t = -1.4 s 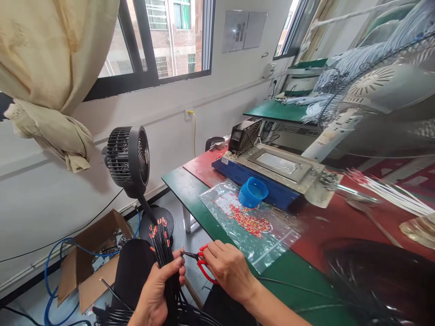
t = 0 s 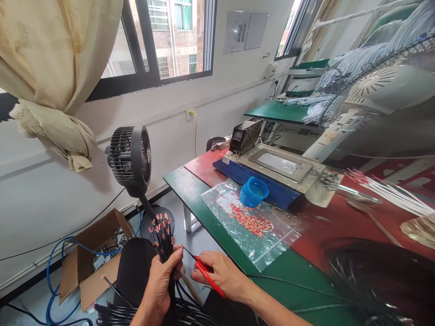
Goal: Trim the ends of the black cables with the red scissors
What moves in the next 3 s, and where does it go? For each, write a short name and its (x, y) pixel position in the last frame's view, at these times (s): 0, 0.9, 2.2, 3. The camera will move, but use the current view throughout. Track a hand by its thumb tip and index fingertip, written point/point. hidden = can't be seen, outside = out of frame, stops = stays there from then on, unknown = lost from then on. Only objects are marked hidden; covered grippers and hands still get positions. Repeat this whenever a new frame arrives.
red scissors: (202, 268) (210, 253) (211, 261) (209, 257)
bundle of black cables: (166, 254) (172, 254) (182, 260) (178, 258)
left hand: (180, 249)/(181, 249) (188, 256)/(189, 253) (194, 263)/(197, 268) (191, 259)/(195, 267)
right hand: (191, 274)/(208, 279) (199, 248)/(201, 266) (198, 254)/(199, 274) (200, 253)/(200, 271)

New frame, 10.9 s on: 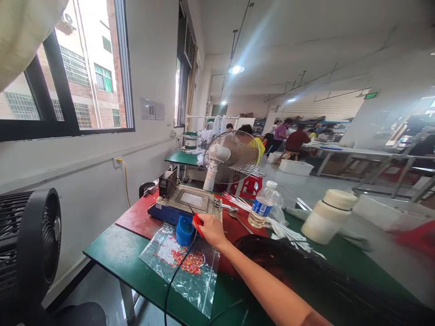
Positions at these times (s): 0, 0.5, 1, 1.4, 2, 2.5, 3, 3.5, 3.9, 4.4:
red scissors: (197, 223) (263, 215) (258, 275) outside outside outside outside outside outside outside
single black cable: (173, 276) (217, 279) hidden hidden hidden hidden hidden hidden hidden hidden
right hand: (195, 221)/(198, 227) (258, 213)/(266, 225) (232, 290)/(233, 294) outside outside outside outside outside outside outside

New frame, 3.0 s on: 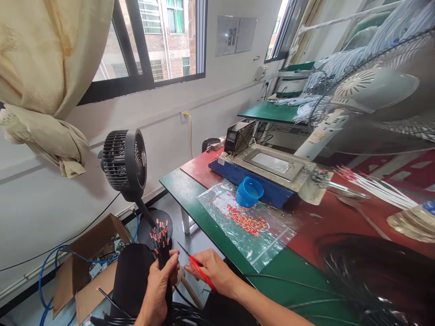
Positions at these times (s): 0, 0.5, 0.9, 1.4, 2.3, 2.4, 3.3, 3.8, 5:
red scissors: (197, 267) (199, 259) (199, 258) (201, 266) (200, 264) stops
bundle of black cables: (164, 259) (171, 263) (169, 264) (172, 269) (172, 266) stops
left hand: (175, 254)/(177, 253) (185, 263)/(188, 268) (183, 263)/(188, 266) (185, 269)/(188, 276) (184, 266)/(187, 271) (184, 266)/(187, 270) (181, 264)/(184, 268) (183, 265)/(184, 270) (180, 267)/(180, 258)
right hand: (186, 265)/(202, 275) (187, 258)/(195, 272) (188, 253)/(192, 273) (188, 261)/(194, 284) (188, 255)/(191, 277) stops

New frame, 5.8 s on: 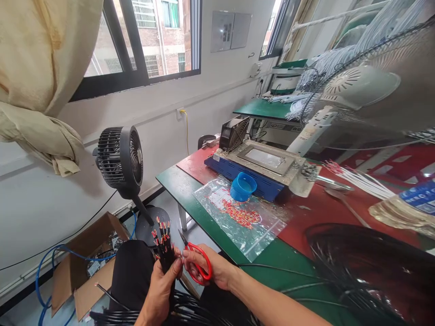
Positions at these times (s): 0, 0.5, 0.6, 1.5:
right hand: (183, 250)/(186, 268) (182, 255)/(190, 268) (182, 257)/(189, 270) (180, 262)/(189, 265)

